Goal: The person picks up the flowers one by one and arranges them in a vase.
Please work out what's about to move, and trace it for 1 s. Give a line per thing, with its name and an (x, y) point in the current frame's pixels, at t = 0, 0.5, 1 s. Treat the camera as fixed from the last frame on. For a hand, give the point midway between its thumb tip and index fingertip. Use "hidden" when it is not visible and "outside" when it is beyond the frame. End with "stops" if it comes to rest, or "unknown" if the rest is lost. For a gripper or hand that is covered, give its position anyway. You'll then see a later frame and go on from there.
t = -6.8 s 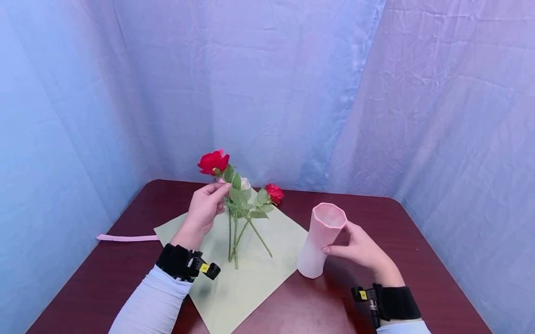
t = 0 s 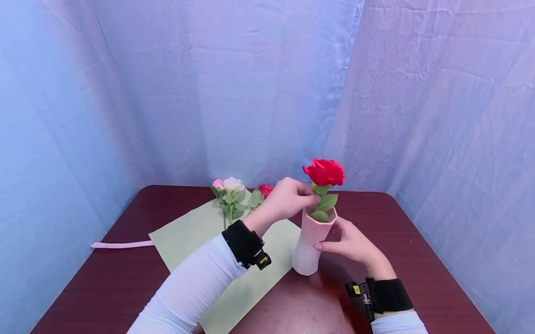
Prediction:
large red rose with leafy stem: (323, 195) (333, 199) (333, 198)
left hand: (318, 202) (328, 209) (325, 204)

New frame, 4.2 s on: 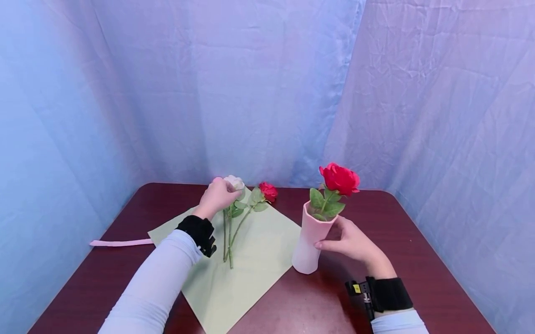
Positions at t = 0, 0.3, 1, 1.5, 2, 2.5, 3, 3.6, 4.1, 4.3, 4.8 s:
white rose with leafy stem: (232, 208) (232, 208) (232, 208) (232, 205) (232, 205) (236, 203) (239, 201) (240, 202) (241, 196) stops
left hand: (240, 194) (236, 199) (229, 206) (231, 209) (230, 210) (234, 208) (238, 203) (242, 205) (243, 198) stops

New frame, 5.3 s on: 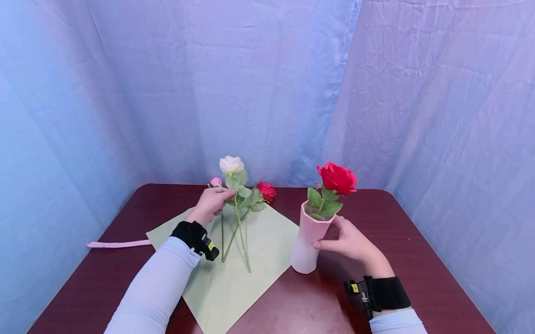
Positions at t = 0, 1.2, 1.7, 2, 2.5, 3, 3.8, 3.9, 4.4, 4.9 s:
white rose with leafy stem: (235, 192) (224, 187) (217, 186) (214, 185) (212, 185) (210, 183) (208, 178) (208, 178) (207, 173) (207, 166)
left hand: (237, 193) (225, 186) (218, 186) (216, 186) (213, 185) (211, 183) (208, 178) (208, 178) (207, 173) (209, 167)

